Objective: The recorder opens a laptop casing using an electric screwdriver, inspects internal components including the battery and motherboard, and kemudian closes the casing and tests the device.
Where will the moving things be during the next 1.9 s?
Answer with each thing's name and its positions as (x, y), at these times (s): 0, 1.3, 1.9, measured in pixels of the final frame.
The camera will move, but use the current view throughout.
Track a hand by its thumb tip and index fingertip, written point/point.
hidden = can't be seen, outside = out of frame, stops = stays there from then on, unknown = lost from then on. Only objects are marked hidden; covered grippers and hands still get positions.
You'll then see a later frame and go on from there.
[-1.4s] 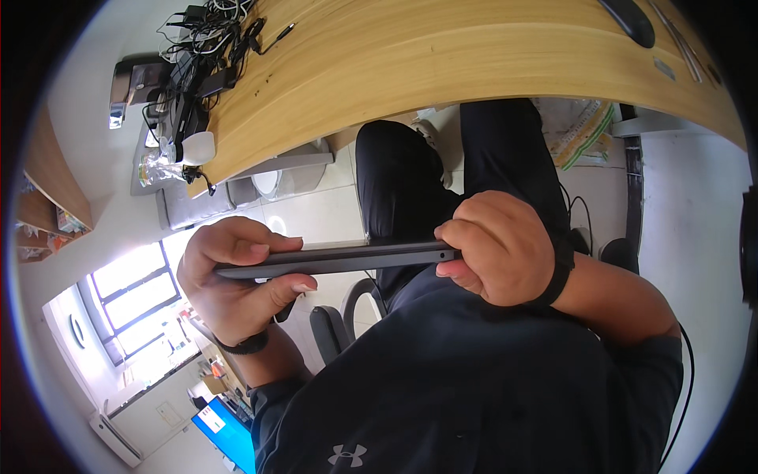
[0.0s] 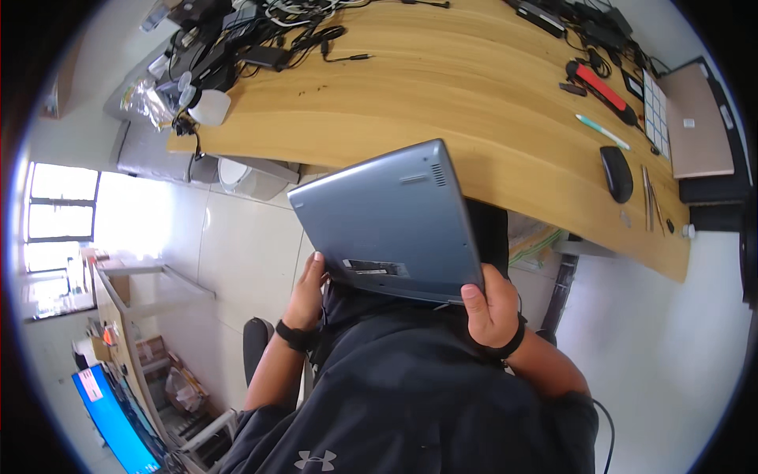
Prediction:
gray laptop: (391, 225) (449, 123) (453, 122)
left hand: (309, 253)/(321, 246) (420, 102)/(481, 122) (425, 103)/(482, 117)
right hand: (459, 290)/(460, 274) (612, 142)/(574, 139) (621, 143)/(595, 155)

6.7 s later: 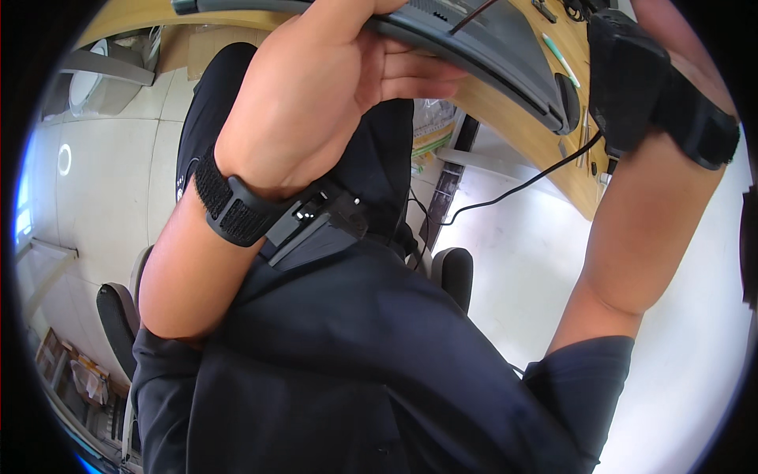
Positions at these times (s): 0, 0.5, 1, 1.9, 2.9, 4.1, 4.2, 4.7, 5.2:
gray laptop: (456, 21) (423, 12) outside outside (397, 14) (363, 26) stops
red and black electric screwdriver: hidden hidden (679, 164) (579, 133) (538, 140) (643, 229) (644, 227) (645, 223) (646, 220)
left hand: outside/(456, 15) outside/(400, 2) outside outside/(396, 6) (451, 99)/(453, 134) (468, 152)/(472, 145) stops

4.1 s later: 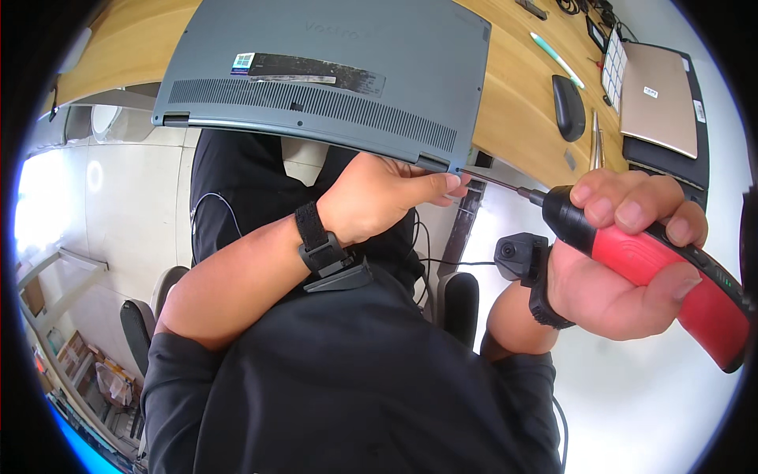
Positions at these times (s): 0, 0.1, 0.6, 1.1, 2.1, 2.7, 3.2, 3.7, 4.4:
gray laptop: (332, 59) (331, 60) (330, 57) (331, 57) (331, 57) (331, 58) (317, 60) (281, 48) (246, 46)
red and black electric screwdriver: (640, 261) (640, 258) (639, 254) (641, 251) (644, 247) (639, 240) (649, 250) (705, 253) hidden
right hand: (691, 307)/(674, 229) (691, 304)/(675, 227) (691, 290)/(670, 217) (685, 282)/(670, 212) (680, 275)/(672, 196) (671, 270)/(661, 195) (657, 286)/(663, 211) unknown

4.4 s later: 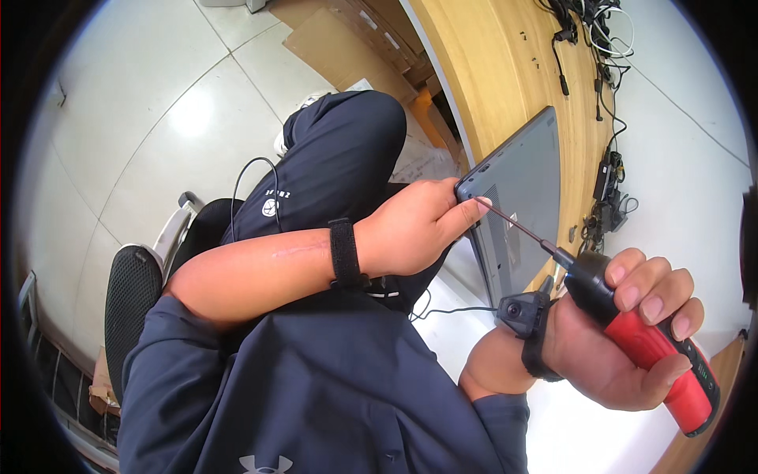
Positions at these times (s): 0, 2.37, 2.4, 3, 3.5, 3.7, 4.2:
gray laptop: (519, 207) (510, 209) (511, 210) (514, 207) (506, 210) (505, 210) (500, 215)
red and black electric screwdriver: (640, 338) (621, 330) (621, 331) (624, 332) (595, 368) (581, 362) (577, 355)
left hand: (481, 208)/(459, 222) (480, 209)/(460, 225) (480, 209)/(460, 225) (474, 208)/(467, 217) (489, 262)/(483, 260) (485, 250)/(483, 254) (485, 244)/(479, 253)
right hand: (665, 389)/(671, 329) (647, 385)/(663, 319) (647, 385)/(663, 319) (654, 388)/(667, 318) (612, 392)/(615, 361) (606, 382)/(609, 355) (604, 369)/(600, 345)

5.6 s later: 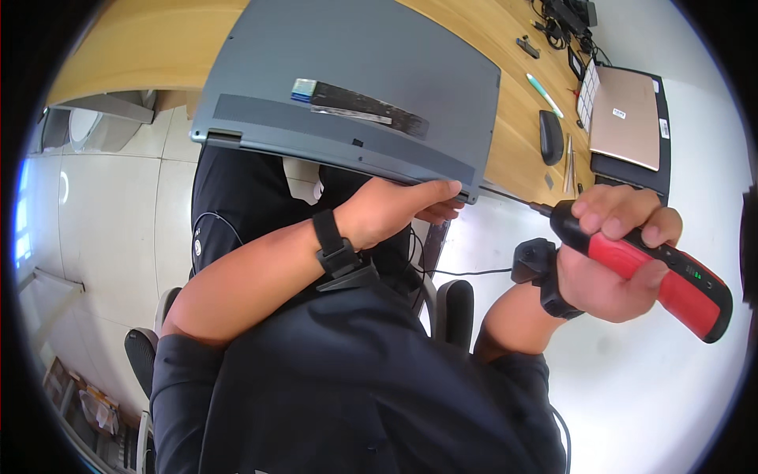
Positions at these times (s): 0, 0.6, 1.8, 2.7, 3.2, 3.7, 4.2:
gray laptop: (355, 85) (354, 82) (362, 83) (347, 58) stops
red and black electric screwdriver: (634, 263) (619, 255) (647, 186) hidden hidden hidden hidden
tiny black screw: hidden hidden outside hidden hidden (273, 15) (261, 7)
left hand: (455, 185)/(457, 189) (460, 177)/(463, 184) (370, 138)/(401, 173) outside outside (255, 18)/(249, 17) (254, 18)/(246, 14)
right hand: (661, 289)/(654, 235) (641, 277)/(628, 235) (667, 182)/(655, 165) unknown

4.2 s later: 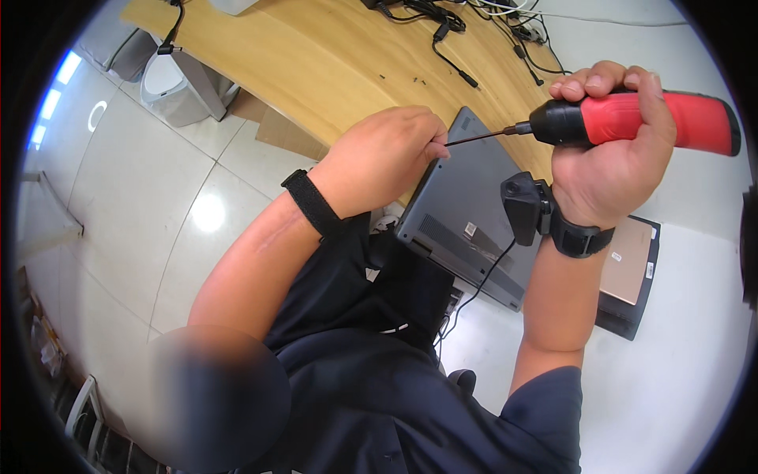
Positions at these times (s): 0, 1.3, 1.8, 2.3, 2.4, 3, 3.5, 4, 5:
red and black electric screwdriver: (625, 121) (629, 139) (630, 155) (603, 143) (590, 139) (578, 131) (599, 120) (596, 96) (585, 85)
tiny black screw: (445, 146) (448, 147) (447, 158) (446, 163) (445, 163) (438, 163) hidden hidden hidden
left hand: (438, 152)/(433, 144) (437, 151)/(435, 143) (431, 157)/(433, 148) (427, 164)/(440, 156) (426, 165)/(442, 158) (424, 160)/(438, 154) (408, 51)/(382, 56) (391, 62)/(373, 58) (404, 81)/(395, 74)
right hand: (654, 83)/(619, 87) (668, 119)/(639, 104) (678, 163)/(649, 126) (657, 134)/(625, 111) (639, 123)/(605, 100) (604, 98)/(573, 85) (569, 82)/(551, 78) (551, 66)/(540, 72) (522, 68)/(528, 70)

